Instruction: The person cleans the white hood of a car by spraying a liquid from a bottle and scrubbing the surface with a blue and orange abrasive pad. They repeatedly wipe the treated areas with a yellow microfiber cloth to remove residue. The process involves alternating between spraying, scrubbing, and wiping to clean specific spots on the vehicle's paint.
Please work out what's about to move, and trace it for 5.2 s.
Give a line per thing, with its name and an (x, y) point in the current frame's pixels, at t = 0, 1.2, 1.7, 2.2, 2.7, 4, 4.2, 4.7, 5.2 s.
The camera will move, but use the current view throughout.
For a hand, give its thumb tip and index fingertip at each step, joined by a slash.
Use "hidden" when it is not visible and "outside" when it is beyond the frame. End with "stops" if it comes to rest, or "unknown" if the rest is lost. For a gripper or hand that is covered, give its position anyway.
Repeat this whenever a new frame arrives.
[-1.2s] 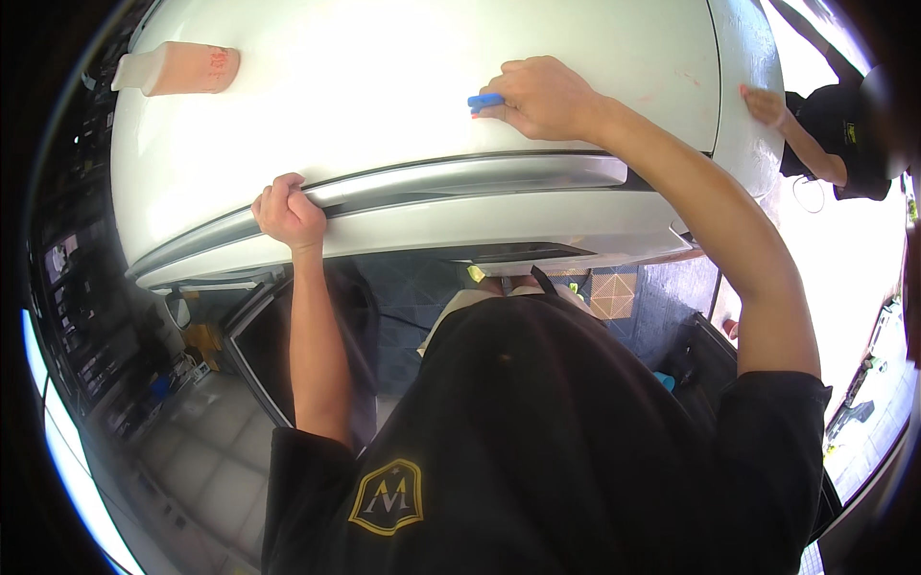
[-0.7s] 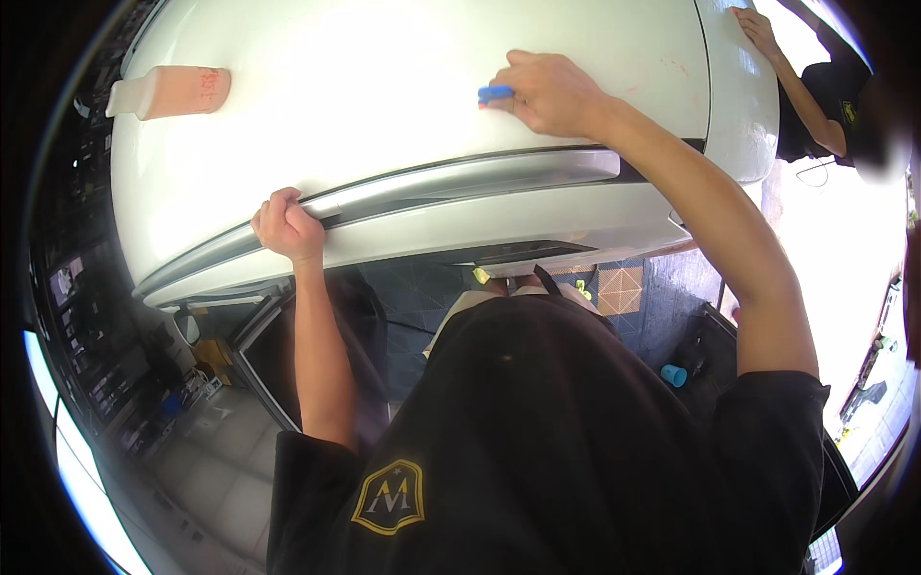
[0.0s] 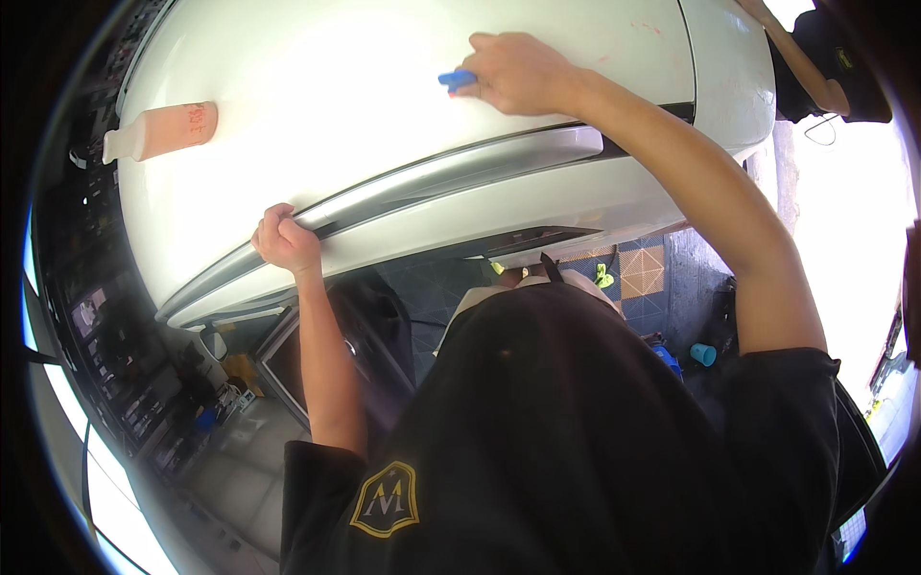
blue plastic scraper with orange blade: (458, 81) (561, 106) (523, 102) (484, 96) (467, 86) (408, 33) (409, 37) (407, 50) (425, 113)
left hand: (283, 220)/(291, 207) (464, 156)/(487, 120) (454, 152)/(471, 120) (448, 141)/(422, 63) (445, 133)/(402, 58) (451, 143)/(379, 60) stops
right hand: (457, 92)/(469, 86) (541, 98)/(539, 98) (512, 101)/(512, 95) (469, 114)/(473, 108) (460, 106)/(461, 100) (410, 67)/(424, 63) (411, 73)/(419, 65) (414, 74)/(428, 70) (433, 120)/(426, 109)

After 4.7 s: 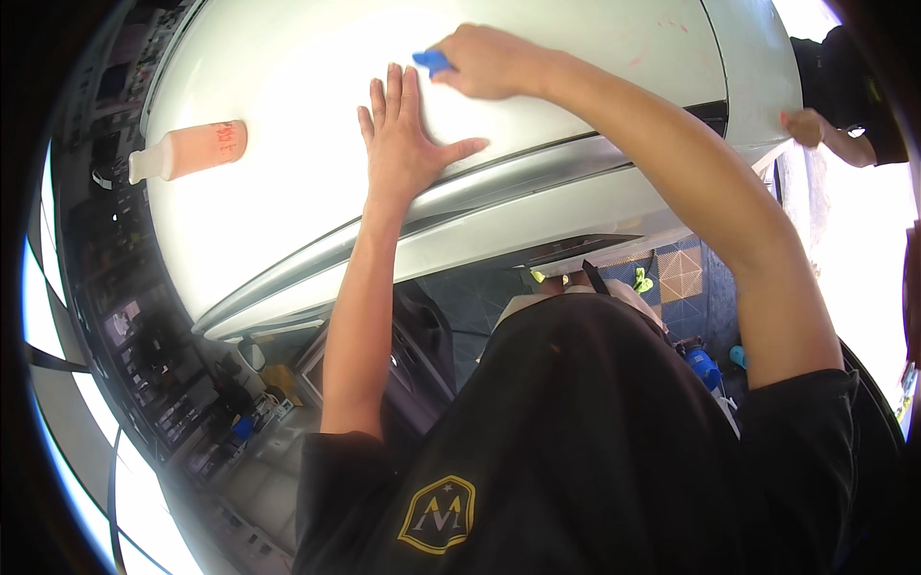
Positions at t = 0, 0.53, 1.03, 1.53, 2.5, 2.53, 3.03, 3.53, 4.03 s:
blue plastic scraper with orange blade: (432, 62) (456, 124) (472, 107) (505, 81) (485, 95) (481, 112) (518, 88) (541, 97) (530, 114)
right hand: (442, 85)/(456, 81) (466, 131)/(458, 121) (475, 123)/(475, 118) (502, 88)/(508, 84) (483, 109)/(480, 98) (482, 109)/(479, 97) (507, 100)/(533, 116) (524, 104)/(529, 98) (505, 115)/(511, 111)

